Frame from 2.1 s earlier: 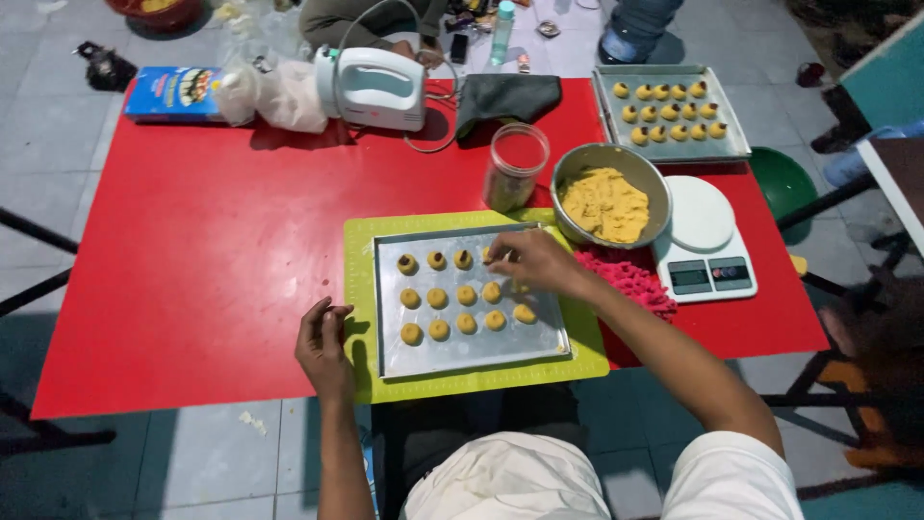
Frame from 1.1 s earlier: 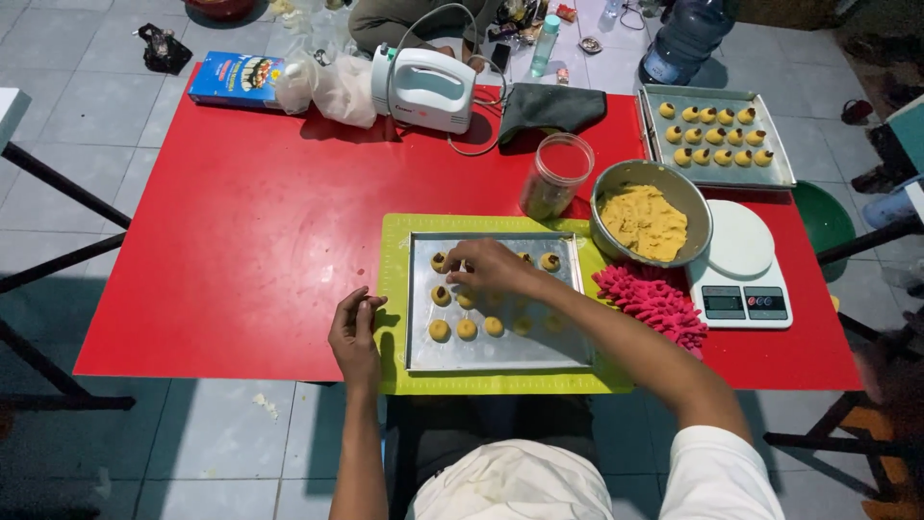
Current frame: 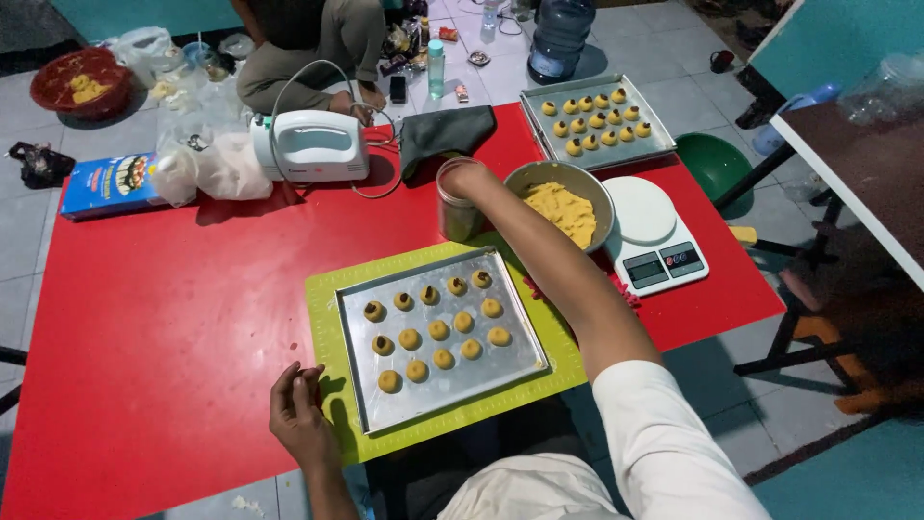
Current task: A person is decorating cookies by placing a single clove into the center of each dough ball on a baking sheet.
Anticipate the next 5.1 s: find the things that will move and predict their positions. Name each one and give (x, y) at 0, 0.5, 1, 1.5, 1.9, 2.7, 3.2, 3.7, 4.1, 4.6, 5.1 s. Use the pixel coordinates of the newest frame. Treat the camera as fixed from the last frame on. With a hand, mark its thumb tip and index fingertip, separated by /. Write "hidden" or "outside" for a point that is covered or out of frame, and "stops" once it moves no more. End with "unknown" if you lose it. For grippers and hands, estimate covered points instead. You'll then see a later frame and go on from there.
right hand: (446, 213)/(449, 186) (462, 202)/(463, 195) (459, 203)/(463, 194) (454, 196)/(458, 198) (452, 193)/(463, 187) (406, 339)/(407, 336) (414, 325)/(405, 321) (415, 336)/(409, 336) (416, 338)/(415, 335) (449, 185)/(444, 179) (455, 203)/(448, 188)

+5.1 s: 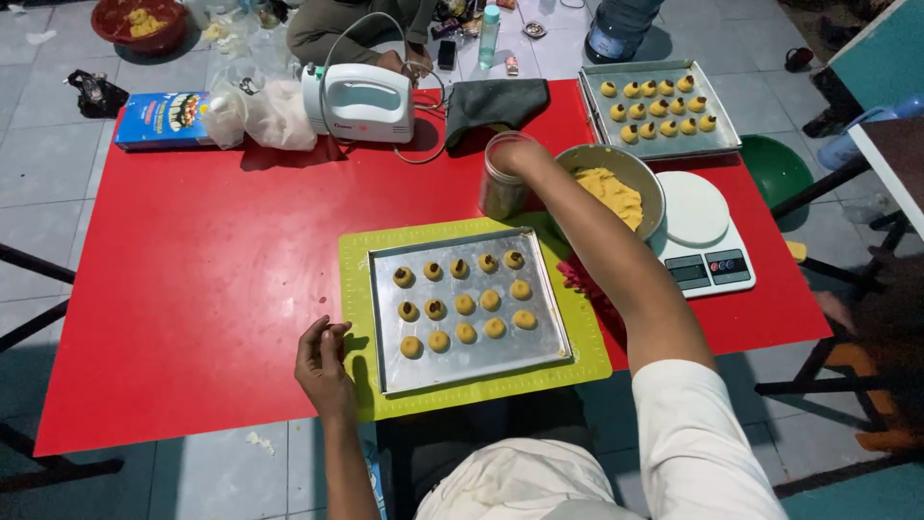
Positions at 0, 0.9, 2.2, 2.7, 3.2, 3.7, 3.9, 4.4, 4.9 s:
right hand: (499, 180)/(494, 164) (492, 194)/(496, 178) (504, 172)/(497, 173) (459, 299)/(458, 298) (468, 306)/(470, 305) (471, 301)/(468, 299) (472, 296)/(468, 296) (509, 163)/(499, 164) (480, 201)/(487, 188)

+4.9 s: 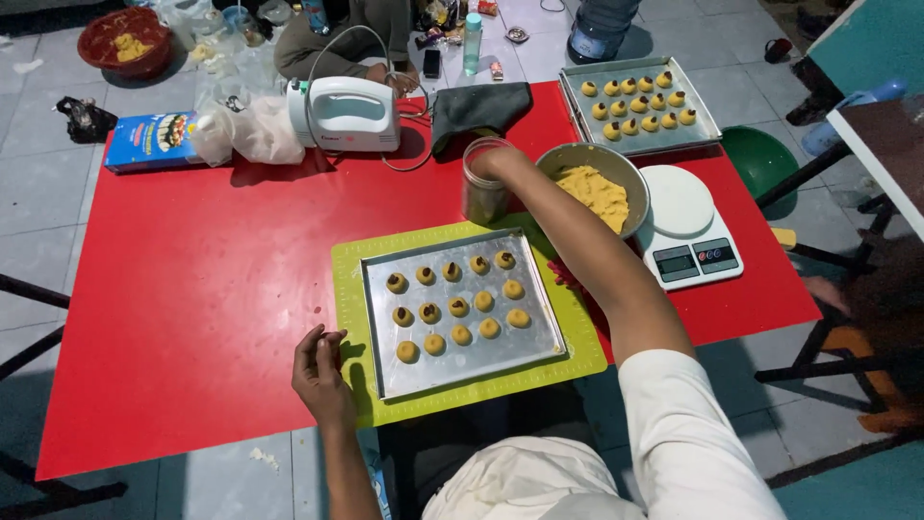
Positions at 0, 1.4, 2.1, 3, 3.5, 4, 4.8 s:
dark brown clove: hidden (474, 179) (481, 300) hidden hidden hidden (484, 297)
right hand: (471, 206)/(478, 192) (478, 186)/(480, 187) (485, 304)/(485, 299) (474, 308)/(473, 302) (469, 297)/(470, 291) (470, 296)/(466, 293) (485, 293)/(483, 293)

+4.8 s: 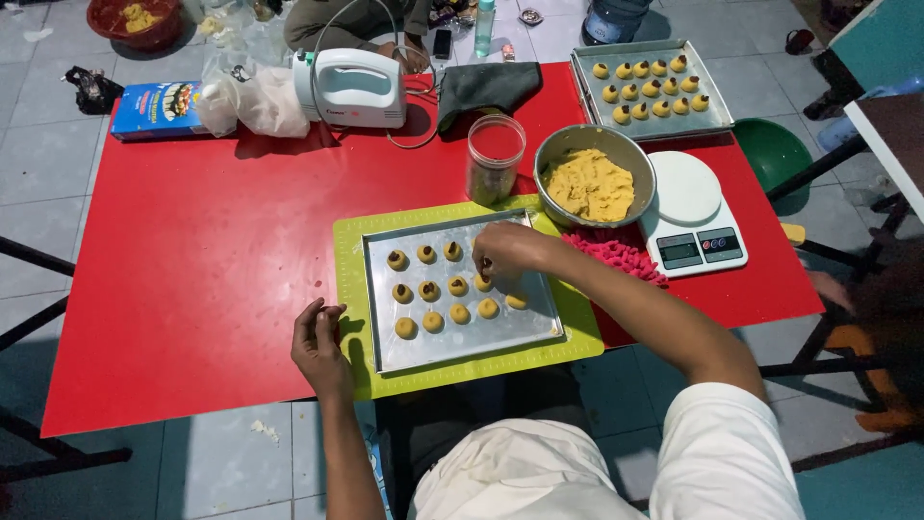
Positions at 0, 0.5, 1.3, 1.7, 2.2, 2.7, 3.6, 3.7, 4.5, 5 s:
dark brown clove: hidden hidden hidden hidden hidden hidden (448, 149) (416, 227) (401, 323) (401, 322)
right hand: (485, 273)/(483, 274) (513, 265)/(508, 265) (511, 208)/(500, 210) (487, 163)/(481, 158) (468, 155)/(481, 140) (479, 157)/(493, 146) (452, 154)/(448, 152) (424, 232)/(415, 226) (409, 315)/(404, 323) (409, 317)/(403, 318)

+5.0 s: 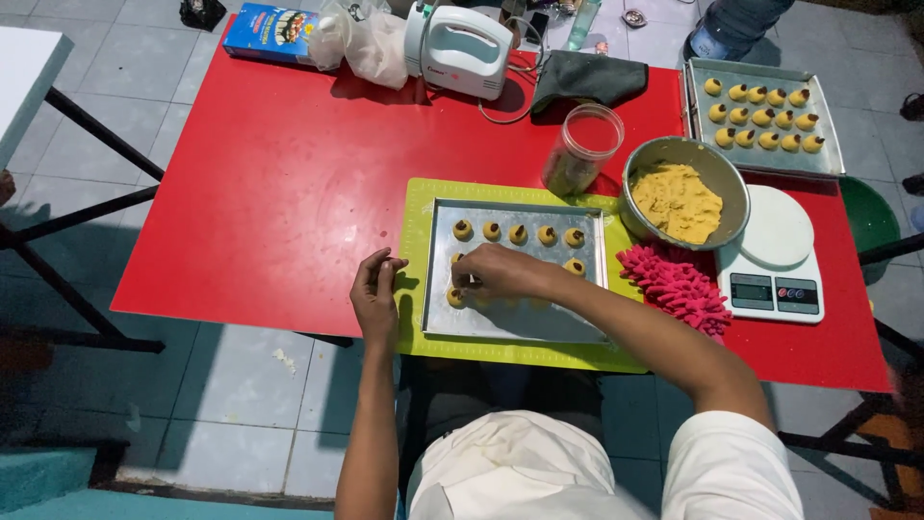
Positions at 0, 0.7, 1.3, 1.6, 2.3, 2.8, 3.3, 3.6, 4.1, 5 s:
dark brown clove: hidden hidden hidden hidden (573, 132) (489, 290) stops
right hand: (465, 290)/(460, 289) (589, 153)/(583, 156) (582, 156)/(575, 143) (590, 154)/(579, 137) (586, 134)/(577, 131) (493, 284)/(485, 285) (504, 249)/(498, 247) (597, 135)/(588, 133) (575, 134)/(579, 116) (584, 160)/(582, 152)

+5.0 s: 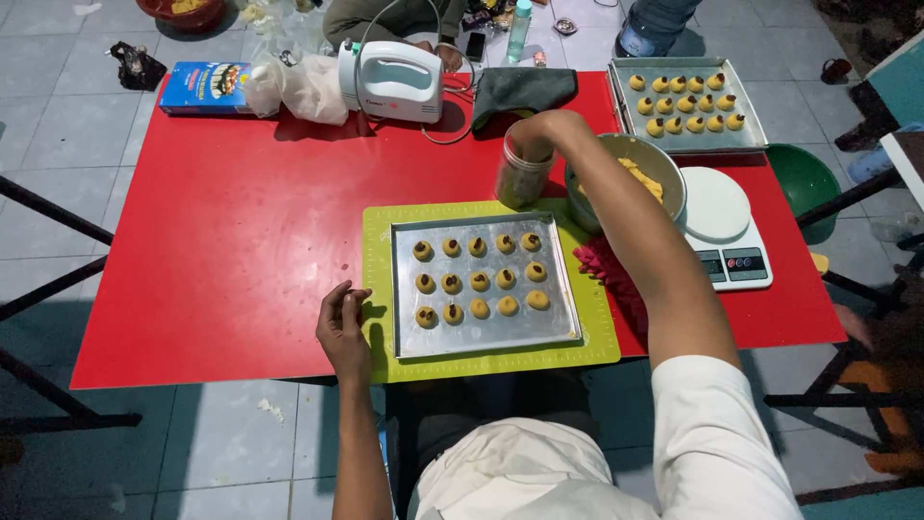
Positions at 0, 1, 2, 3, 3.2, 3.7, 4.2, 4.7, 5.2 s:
dark brown clove: hidden hidden hidden hidden (528, 154) (511, 296) stops
right hand: (531, 168)/(529, 160) (482, 306)/(479, 302) (534, 142)/(523, 145) (522, 167)/(530, 159) (530, 152)/(537, 155) (513, 294)/(508, 295) (514, 297)/(510, 297) (519, 296)/(514, 298) (539, 157)/(532, 157)

